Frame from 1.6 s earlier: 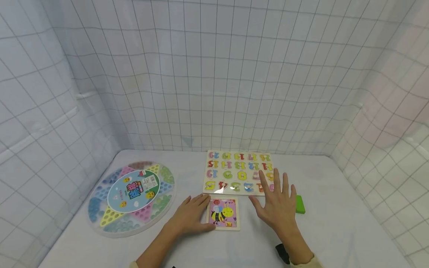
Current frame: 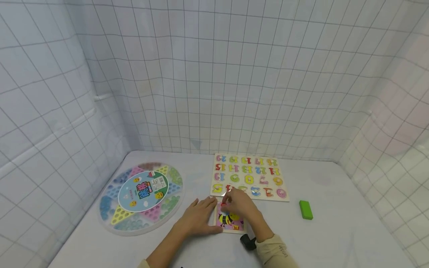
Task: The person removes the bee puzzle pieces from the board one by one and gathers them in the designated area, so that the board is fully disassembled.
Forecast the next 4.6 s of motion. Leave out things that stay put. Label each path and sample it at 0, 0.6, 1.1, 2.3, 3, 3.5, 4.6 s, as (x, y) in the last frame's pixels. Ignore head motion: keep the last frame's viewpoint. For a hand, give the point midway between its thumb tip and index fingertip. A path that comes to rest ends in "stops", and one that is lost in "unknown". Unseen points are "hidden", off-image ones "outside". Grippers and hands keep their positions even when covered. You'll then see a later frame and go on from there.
pink puzzle corner piece with red flower: (223, 207) (223, 206) (223, 206) (224, 205) (224, 205) (250, 207) (254, 209)
right hand: (214, 207) (214, 207) (215, 207) (215, 208) (217, 204) (242, 208) (247, 209)

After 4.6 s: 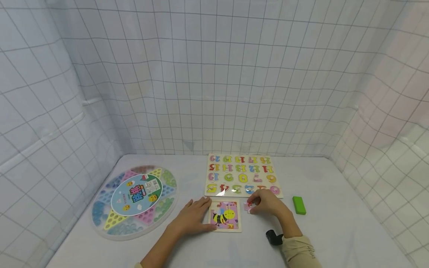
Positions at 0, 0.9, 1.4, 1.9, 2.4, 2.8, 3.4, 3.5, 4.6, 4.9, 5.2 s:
pink puzzle edge piece with wing tip: (225, 205) (224, 206) (224, 207) (224, 206) (224, 205) (224, 206) (225, 205) (226, 204) (259, 205) stops
right hand: (242, 208) (219, 206) (217, 207) (217, 208) (216, 207) (216, 207) (218, 205) (219, 205) (251, 207) stops

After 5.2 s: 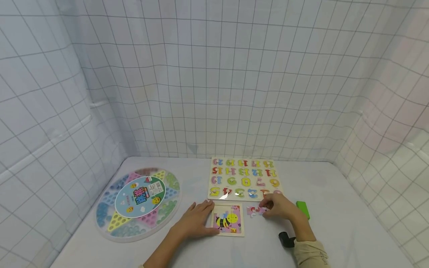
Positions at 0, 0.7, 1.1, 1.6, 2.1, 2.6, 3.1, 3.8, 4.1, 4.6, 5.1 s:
pink puzzle corner piece with antennae: (236, 210) (236, 210) (235, 210) (235, 210) (235, 211) (235, 210) (235, 210) (237, 209) (244, 212) (264, 211) (274, 211)
right hand: (255, 212) (239, 209) (228, 210) (228, 211) (228, 211) (229, 211) (229, 211) (231, 210) (239, 213) (257, 211) (268, 211)

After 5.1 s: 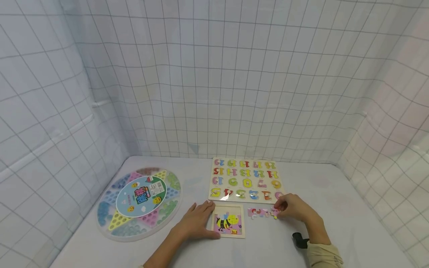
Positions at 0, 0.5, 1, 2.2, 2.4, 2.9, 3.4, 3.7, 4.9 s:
right hand: (269, 213) (269, 214) (268, 213) (216, 216) (213, 217) stops

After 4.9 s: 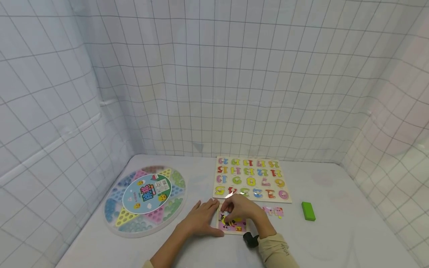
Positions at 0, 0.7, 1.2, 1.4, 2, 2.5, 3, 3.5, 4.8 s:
pink puzzle piece with bee tail: (224, 215) (237, 217) (250, 219) (254, 220) (256, 221) stops
right hand: (216, 217) (230, 217) (242, 220) (246, 221) (248, 222) (249, 222) (249, 222) (241, 217) (226, 216)

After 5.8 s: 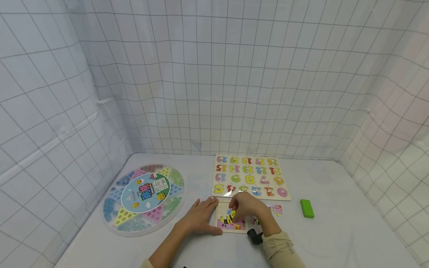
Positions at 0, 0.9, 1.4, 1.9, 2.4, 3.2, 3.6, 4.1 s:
puzzle piece with striped bee body: (231, 214) (231, 213) (241, 215) (257, 215) (266, 218) stops
right hand: (225, 216) (225, 215) (235, 215) (250, 216) (259, 218) (261, 219) (261, 219) (255, 216)

